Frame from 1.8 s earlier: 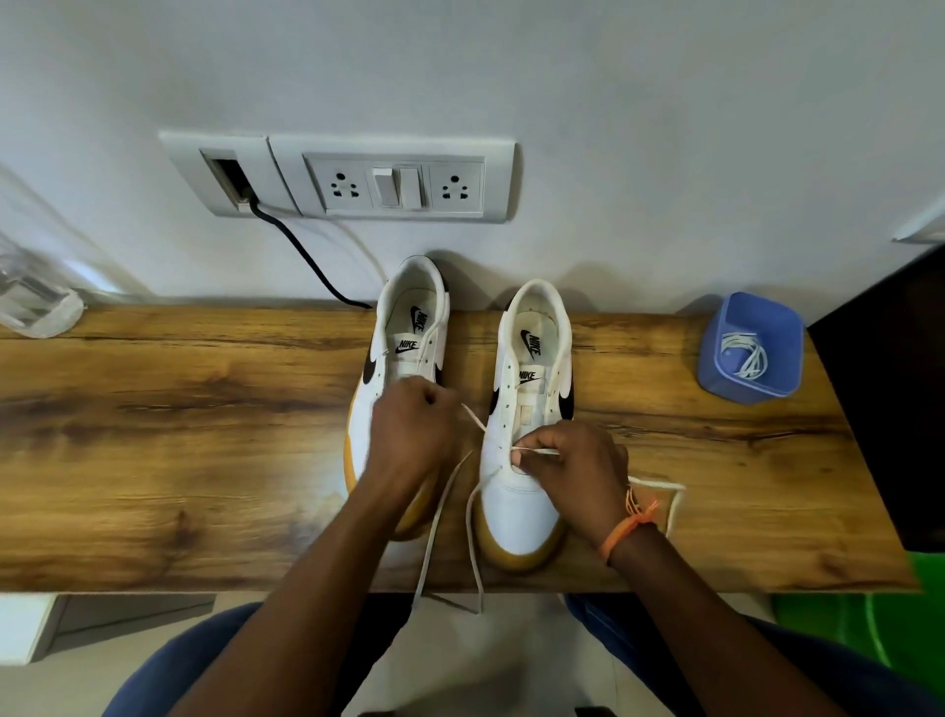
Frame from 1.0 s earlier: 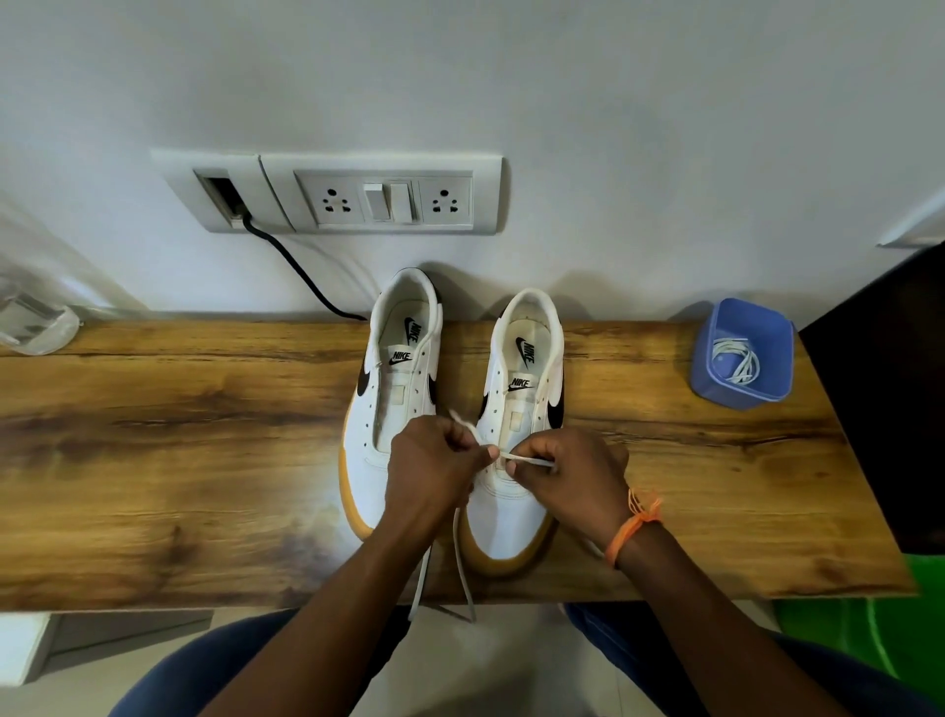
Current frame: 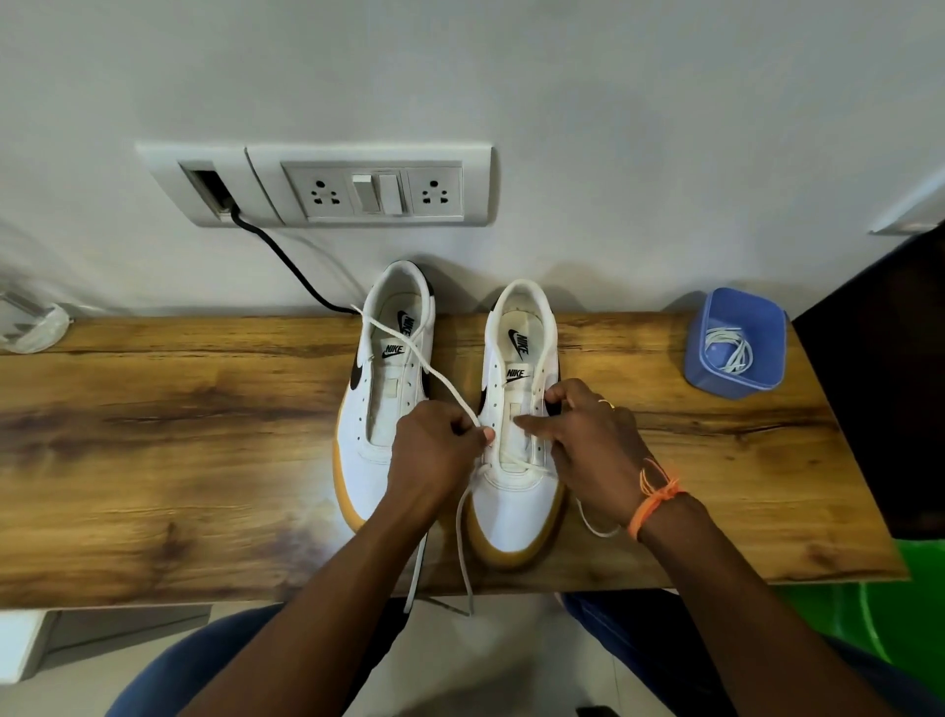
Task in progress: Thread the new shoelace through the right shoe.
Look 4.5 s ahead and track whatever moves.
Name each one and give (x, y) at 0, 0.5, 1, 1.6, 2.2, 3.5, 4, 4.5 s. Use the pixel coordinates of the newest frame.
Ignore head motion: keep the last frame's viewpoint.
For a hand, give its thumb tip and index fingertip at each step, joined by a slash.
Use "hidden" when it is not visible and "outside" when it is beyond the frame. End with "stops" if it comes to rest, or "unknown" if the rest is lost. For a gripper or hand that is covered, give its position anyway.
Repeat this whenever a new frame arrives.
white shoelace being threaded: (481, 429) (509, 457) (505, 456) (493, 442) (484, 445) (496, 443) (522, 457) (494, 452)
left hand: (490, 426)/(477, 450) (500, 430)/(462, 453) (479, 427)/(473, 438) (486, 429)/(485, 418) (432, 416)/(447, 410) (467, 302)/(499, 303) (546, 409)/(551, 438) (450, 378)/(473, 298)
right hand: (548, 442)/(513, 414) (559, 438)/(516, 416) (557, 435)/(519, 417) (549, 431)/(520, 416) (533, 437)/(530, 423) (521, 402)/(508, 377) (529, 362)/(518, 419) (534, 364)/(520, 392)

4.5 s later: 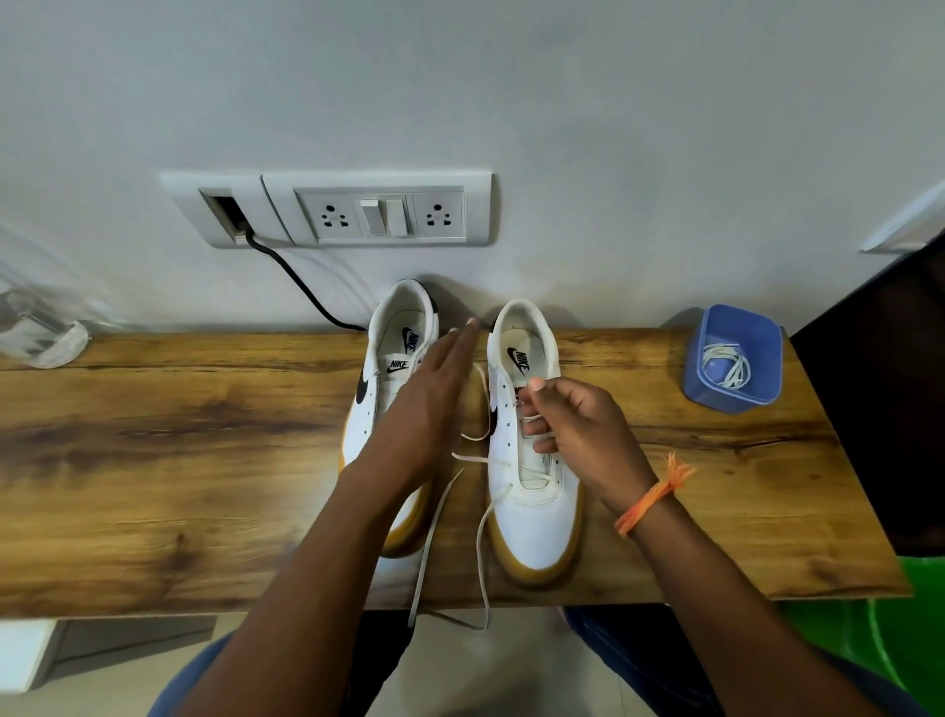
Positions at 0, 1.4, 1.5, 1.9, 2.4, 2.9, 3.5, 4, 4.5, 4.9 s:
white shoelace being threaded: (495, 464) (532, 465) (519, 475) (529, 476) (528, 478) (528, 377) (528, 476) (528, 454) (540, 452) (539, 470)
left hand: (452, 392)/(474, 315) (490, 386)/(512, 366) (488, 386)/(500, 384) (455, 352)/(458, 382) (476, 380)/(467, 404) (465, 377)/(468, 393) (538, 425)/(536, 395) (501, 458)/(497, 451) (542, 435)/(537, 422) (524, 451)/(521, 459)
right hand: (533, 378)/(519, 406) (518, 389)/(503, 392) (537, 389)/(522, 382) (628, 350)/(619, 352) (600, 357)/(588, 355) (597, 364)/(586, 363) (558, 389)/(550, 392) (560, 415)/(566, 419) (548, 409)/(552, 417) (560, 438)/(574, 443)

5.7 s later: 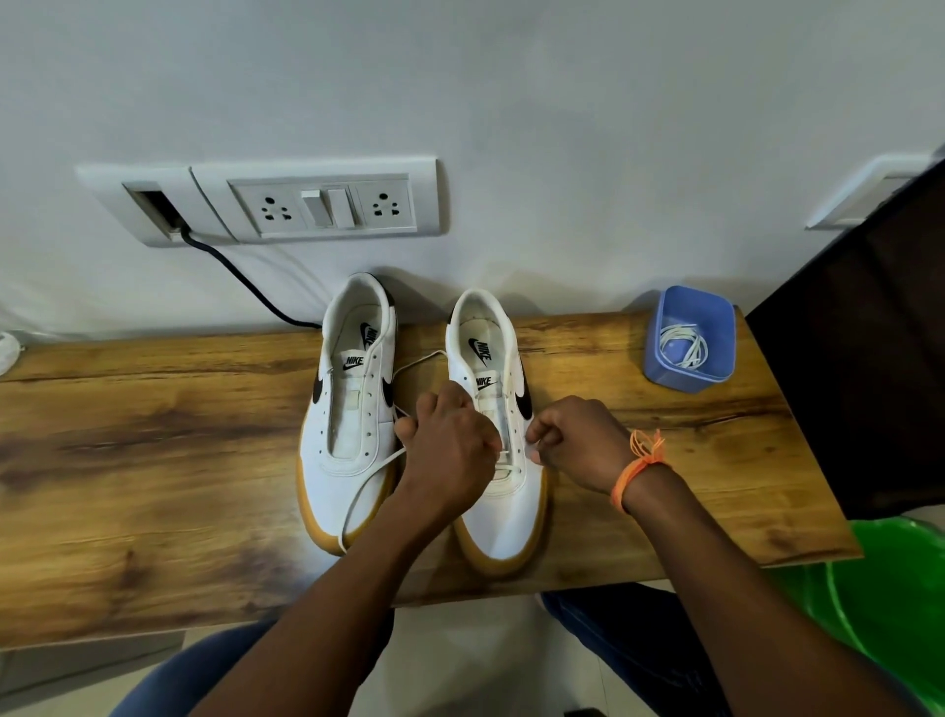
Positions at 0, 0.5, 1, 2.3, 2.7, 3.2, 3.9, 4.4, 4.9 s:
white shoelace being threaded: (505, 461) (508, 463) (512, 462) (496, 461) (487, 463) (505, 458) (520, 450) stops
left hand: (488, 442)/(502, 443) (500, 445)/(512, 445) (500, 451)/(512, 458) (479, 417)/(486, 391) stops
right hand: (531, 455)/(527, 441) (532, 454)/(526, 442) (520, 463)/(518, 447) (573, 424)/(579, 431) (511, 457)/(524, 440) (599, 409)/(609, 395) (569, 418)/(587, 409) (580, 411)/(597, 422) (585, 405)/(601, 417)

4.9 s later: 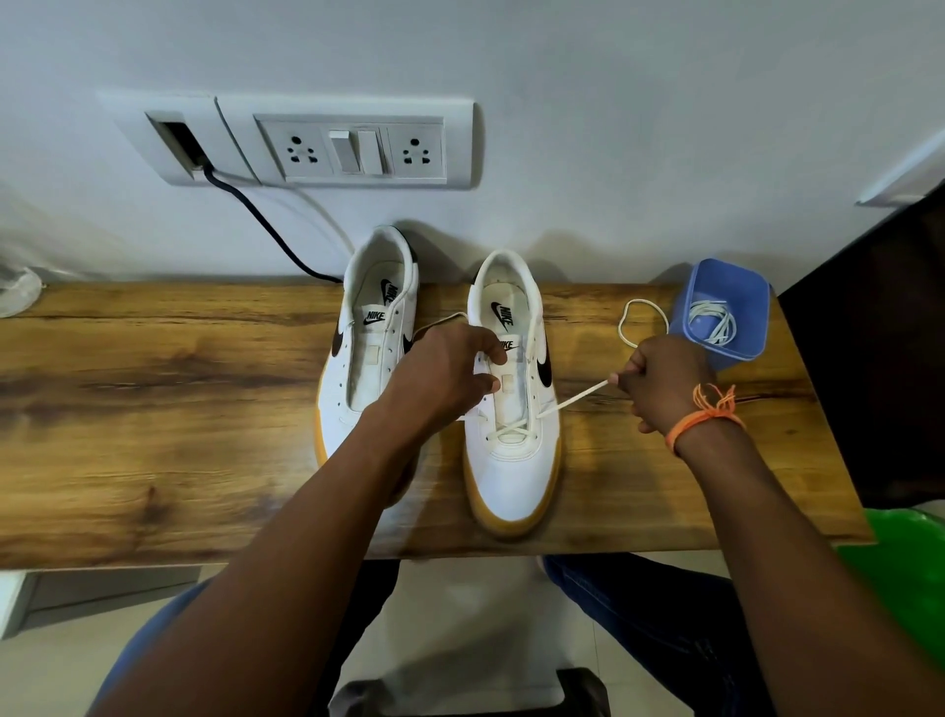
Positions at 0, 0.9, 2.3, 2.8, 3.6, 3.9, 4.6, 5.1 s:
white shoelace being threaded: (543, 412) (481, 377) (517, 397) (519, 399) (512, 366) (519, 412) (524, 413) (525, 420)
left hand: (496, 383)/(502, 354) (483, 283)/(501, 266) (445, 247)/(418, 309) (524, 341)/(514, 347) (495, 402)/(468, 385) (532, 363)/(525, 346) (515, 360)/(516, 370) (508, 373)/(511, 373)
right hand: (607, 375)/(623, 388) (474, 396)/(469, 413) (589, 297)/(584, 302) (535, 320)/(528, 320) (556, 356)/(554, 355) (522, 368)/(527, 358) (551, 354)/(556, 346) (557, 393)/(561, 384)

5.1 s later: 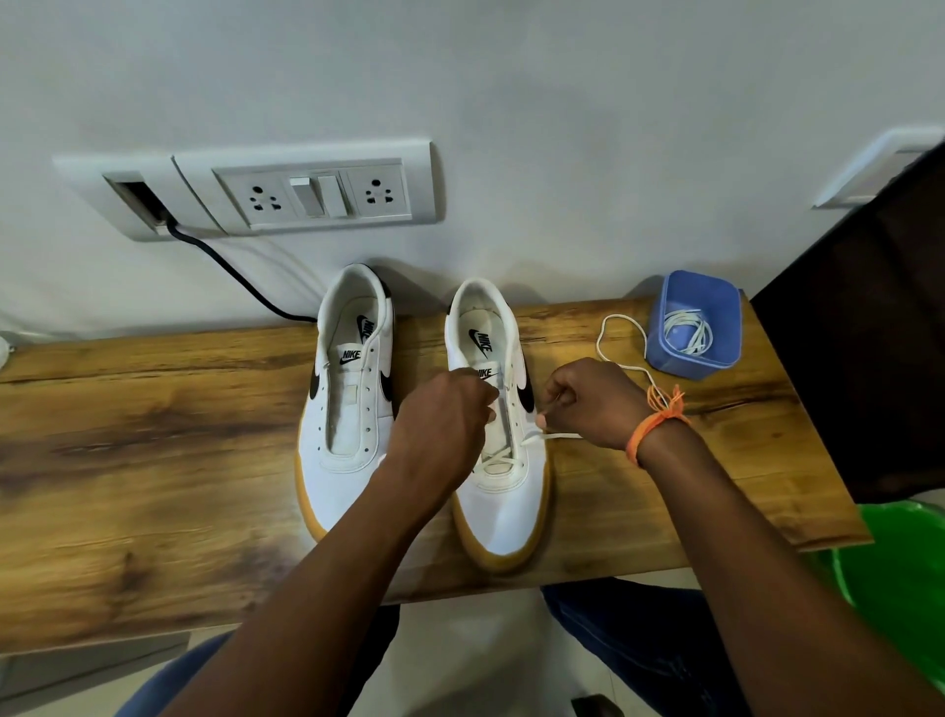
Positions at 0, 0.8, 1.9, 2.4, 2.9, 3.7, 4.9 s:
white shoelace being threaded: (509, 448) (513, 444) (517, 438) (520, 438) (523, 421) (517, 426) (531, 413)
left hand: (489, 401)/(492, 401) (481, 413)/(481, 415) (501, 413)/(511, 417) (505, 413)/(511, 420) (464, 371)/(475, 360) (448, 381)/(485, 367) (441, 380)/(479, 377)
right hand: (540, 417)/(544, 407) (529, 418)/(530, 402) (525, 428)/(526, 418) (523, 419)/(524, 421) (572, 379)/(567, 374) (580, 385)/(583, 376) (542, 397)/(550, 407)

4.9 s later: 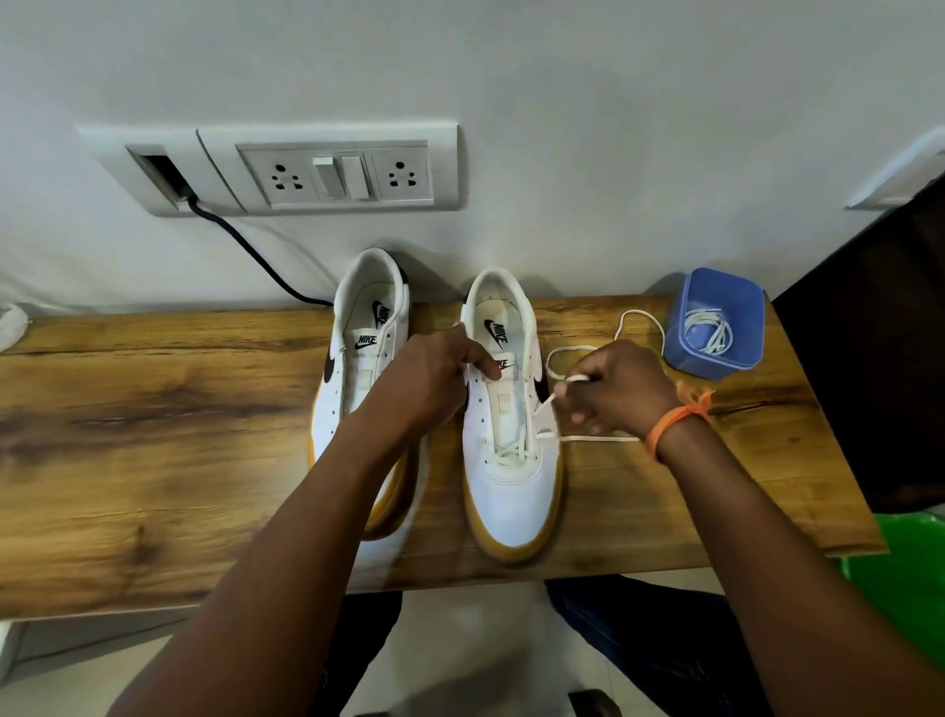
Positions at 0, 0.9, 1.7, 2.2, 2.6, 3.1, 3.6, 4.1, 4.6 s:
white shoelace being threaded: (546, 407) (588, 393) (613, 385) (621, 408) (564, 432) (524, 427) (505, 417) (508, 428) (505, 429)
left hand: (457, 369)/(495, 367) (511, 396)/(539, 382) (612, 404)/(611, 411) (584, 508)/(583, 497) (515, 367)/(520, 321) (454, 418)/(461, 432) (489, 372)/(465, 365) (481, 430)/(477, 429) (480, 427)/(476, 426)
right hand: (558, 391)/(566, 401) (654, 413)/(666, 413) (609, 319)/(610, 326) (639, 286)/(621, 295) (558, 348)/(539, 356) (554, 422)/(534, 423) (508, 397)/(501, 393) (520, 415)/(518, 416) (508, 414)/(506, 418)

